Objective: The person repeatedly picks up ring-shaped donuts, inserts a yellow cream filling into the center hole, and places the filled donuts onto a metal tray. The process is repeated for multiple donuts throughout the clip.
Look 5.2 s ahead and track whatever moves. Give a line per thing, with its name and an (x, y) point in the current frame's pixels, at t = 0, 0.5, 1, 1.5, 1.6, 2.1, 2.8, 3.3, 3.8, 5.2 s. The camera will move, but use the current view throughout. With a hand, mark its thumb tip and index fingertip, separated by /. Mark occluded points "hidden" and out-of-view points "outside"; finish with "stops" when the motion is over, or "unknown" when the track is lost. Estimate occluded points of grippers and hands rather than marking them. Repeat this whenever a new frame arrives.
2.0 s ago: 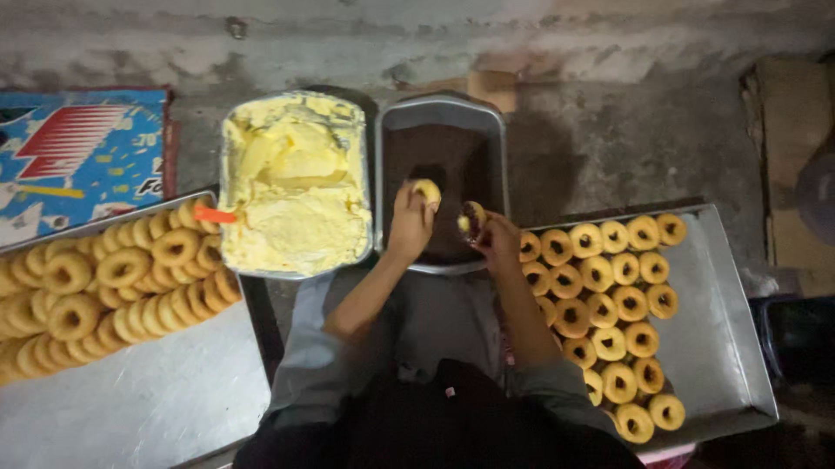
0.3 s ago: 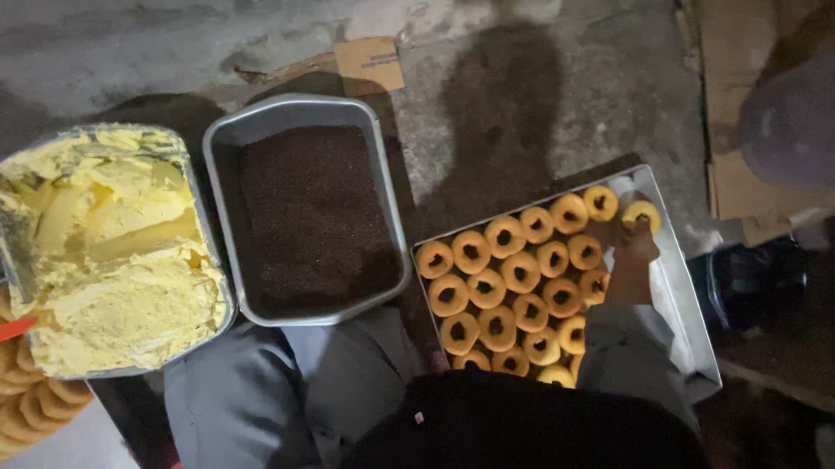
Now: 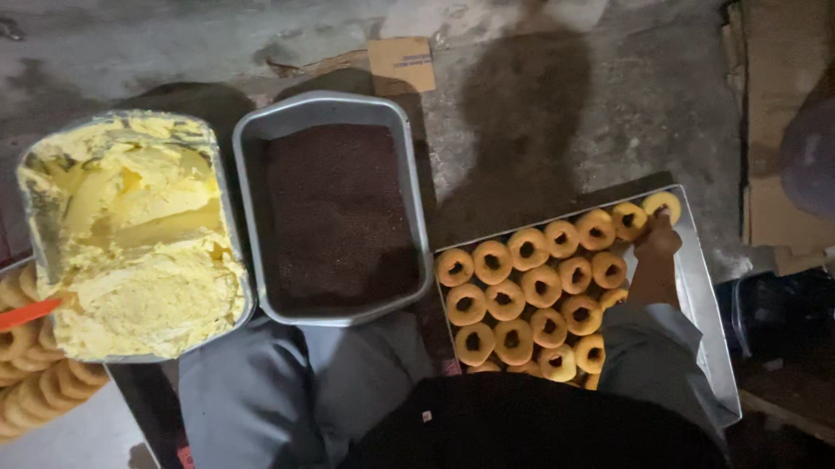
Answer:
large metal tray of plain donuts: (59, 404) (8, 429) outside outside outside outside outside stops
golden ring donut: (661, 208) (610, 206) stops
golden ring donut: hidden hidden outside outside outside outside outside (3, 389) stops
golden ring donut: hidden outside outside outside outside outside (21, 439) (18, 430) (106, 400) (87, 368)
golden ring donut: hidden outside (28, 386) (67, 434) (74, 437) (61, 459) outside outside (72, 435) (83, 389)
right hand: (678, 187)/(658, 194) (624, 249)/(644, 247) (526, 311)/(523, 307) (465, 314)/(466, 309) (455, 312)/(456, 307) (418, 302)/(418, 299) (409, 298)/(409, 293) (400, 305)/(401, 295) (253, 370)/(248, 347) (100, 373)/(71, 366)

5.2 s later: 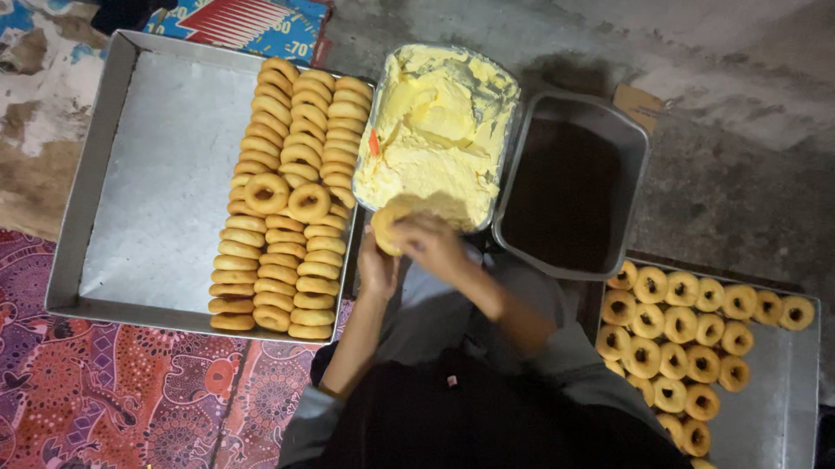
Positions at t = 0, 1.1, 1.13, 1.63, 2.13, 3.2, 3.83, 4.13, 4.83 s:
golden ring donut: (266, 193) (266, 193) (266, 193) (266, 193) (266, 193) (266, 193) (241, 191) (358, 242) (368, 249)
golden ring donut: (309, 202) (309, 202) (309, 202) (309, 202) (309, 202) (309, 202) (260, 192) (363, 236) (401, 189)
golden ring donut: (395, 224) (537, 220) (543, 217) (547, 223) (588, 237) hidden hidden hidden hidden
golden ring donut: (386, 237) (572, 238) (570, 237) (580, 231) (586, 230) (797, 373) (774, 360) stops
left hand: (367, 228)/(388, 216) (538, 219)/(537, 213) (546, 216)/(541, 210) (534, 218)/(546, 218) (567, 228)/(565, 224) (289, 303)/(256, 307) (260, 188)/(217, 195) (356, 237)/(338, 233) (342, 231)/(372, 229)
right hand: (411, 232)/(406, 217) (579, 246)/(582, 230) (579, 246)/(582, 231) (603, 241)/(606, 229) (627, 244)/(617, 234) (829, 366)/outside (704, 319)/(712, 320) (519, 276)/(516, 265) (395, 206)/(398, 186)

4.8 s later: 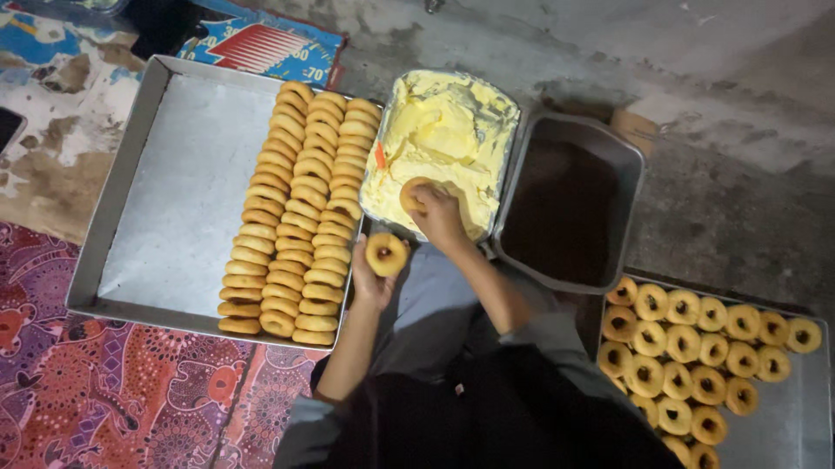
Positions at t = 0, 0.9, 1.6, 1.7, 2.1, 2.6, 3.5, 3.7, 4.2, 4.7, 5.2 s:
golden ring donut: (385, 254) (445, 193) (566, 242) (570, 249) (583, 238) (608, 261) (827, 403) (803, 383) stops
golden ring donut: (419, 197) (399, 241) (523, 252) (546, 244) (557, 225) (619, 268) hidden hidden hidden hidden hidden
golden ring donut: hidden hidden hidden hidden hidden hidden hidden hidden hidden (308, 324) (430, 283)
left hand: (360, 237)/(389, 236) (374, 237)/(396, 227) (510, 244)/(519, 241) (539, 246)/(537, 235) (536, 220)/(545, 220) (574, 246)/(570, 237) (515, 240)/(509, 225) (430, 259)/(412, 248) (310, 304)/(269, 307) (325, 317)/(296, 319) (400, 307)/(387, 297)
right hand: (412, 213)/(416, 194) (430, 206)/(428, 189) (560, 250)/(568, 234) (577, 250)/(583, 237) (603, 244)/(606, 232) (646, 274)/(639, 258) outside outside (779, 406)/(797, 413) (605, 312)/(614, 307) (431, 287)/(435, 274)

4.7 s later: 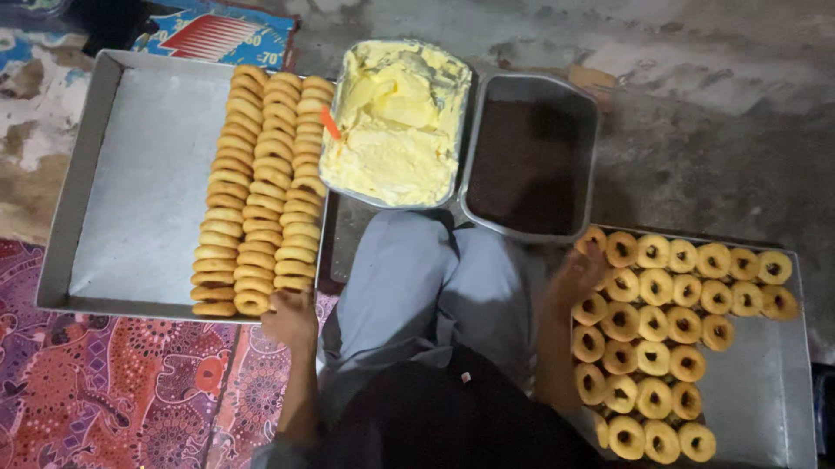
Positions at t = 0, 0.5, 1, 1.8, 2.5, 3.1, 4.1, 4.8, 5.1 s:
golden ring donut: (290, 300) (402, 244) (381, 161) (368, 215) (524, 186) (541, 194) hidden hidden hidden
golden ring donut: hidden (381, 274) (358, 224) (404, 160) (566, 202) (552, 186) (742, 377) (712, 362) (712, 362)
golden ring donut: hidden (295, 287) (295, 287) (295, 287) (295, 287) (295, 287) (295, 287) (281, 274) (325, 273)
left hand: (306, 292)/(277, 296) (374, 269)/(360, 262) (330, 220)/(351, 212) (342, 215)/(362, 203) (518, 185)/(517, 175) (519, 192)/(531, 189) (280, 310)/(269, 312) (294, 265)/(272, 278) (318, 284)/(313, 265)
right hand: (574, 254)/(583, 249) (403, 247)/(406, 235) (377, 181)/(374, 162) (393, 185)/(387, 169) (573, 207)/(568, 201) (569, 190)/(588, 175) (742, 363)/(730, 356) (620, 265)/(644, 261) (430, 265)/(425, 253)

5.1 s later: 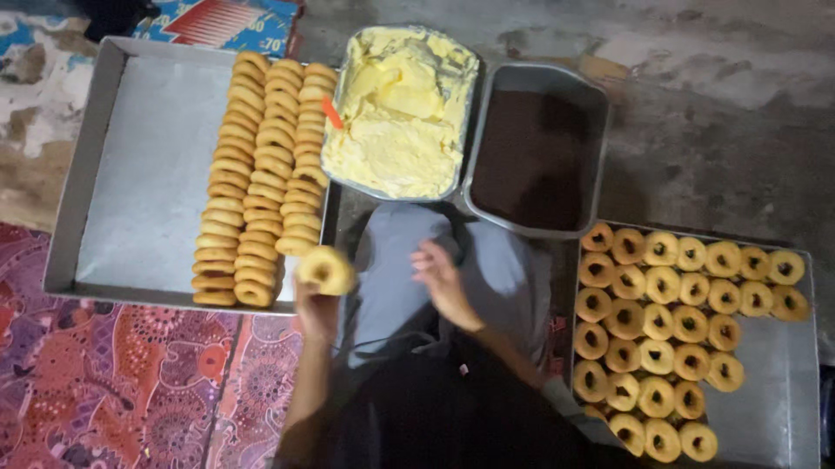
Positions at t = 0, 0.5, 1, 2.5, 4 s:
golden ring donut: (324, 271) (374, 249) (377, 192) (393, 210) hidden
golden ring donut: (320, 278) (370, 255) (373, 227) (428, 197) (673, 255)
left hand: (316, 282)/(311, 263) (353, 252)/(367, 240) (343, 216)/(364, 208) (376, 213)/(390, 201) (510, 195)/(508, 176)
right hand: (428, 264)/(424, 252) (386, 265)/(386, 245) (372, 212)/(367, 191) (426, 218)/(423, 202) (711, 272)/(698, 263)

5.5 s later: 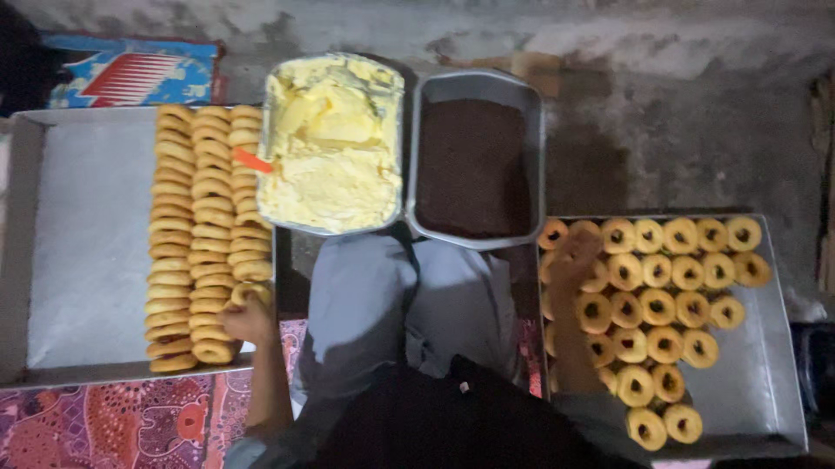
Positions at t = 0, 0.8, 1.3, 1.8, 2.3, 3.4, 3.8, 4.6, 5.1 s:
golden ring donut: (250, 296) (319, 234) (325, 202) (323, 241) (345, 241) (456, 192) hidden hidden hidden
golden ring donut: hidden (308, 278) (310, 250) (338, 188) (347, 221) (462, 180) (573, 215) (794, 309) (779, 302)
left hand: (246, 285)/(231, 302) (277, 270)/(298, 263) (279, 248)/(307, 234) (293, 246)/(310, 232) (324, 237)/(340, 226) (448, 185)/(460, 180) (451, 195)/(443, 174) (406, 260)/(389, 242) (407, 265)/(401, 251)
right hand: (565, 237)/(573, 230) (319, 254)/(310, 241) (324, 221)/(311, 209) (333, 210)/(325, 203) (362, 240)/(353, 228) (475, 187)/(481, 171) (586, 226)/(582, 215) (797, 284)/(785, 275) (788, 282)/(811, 294)

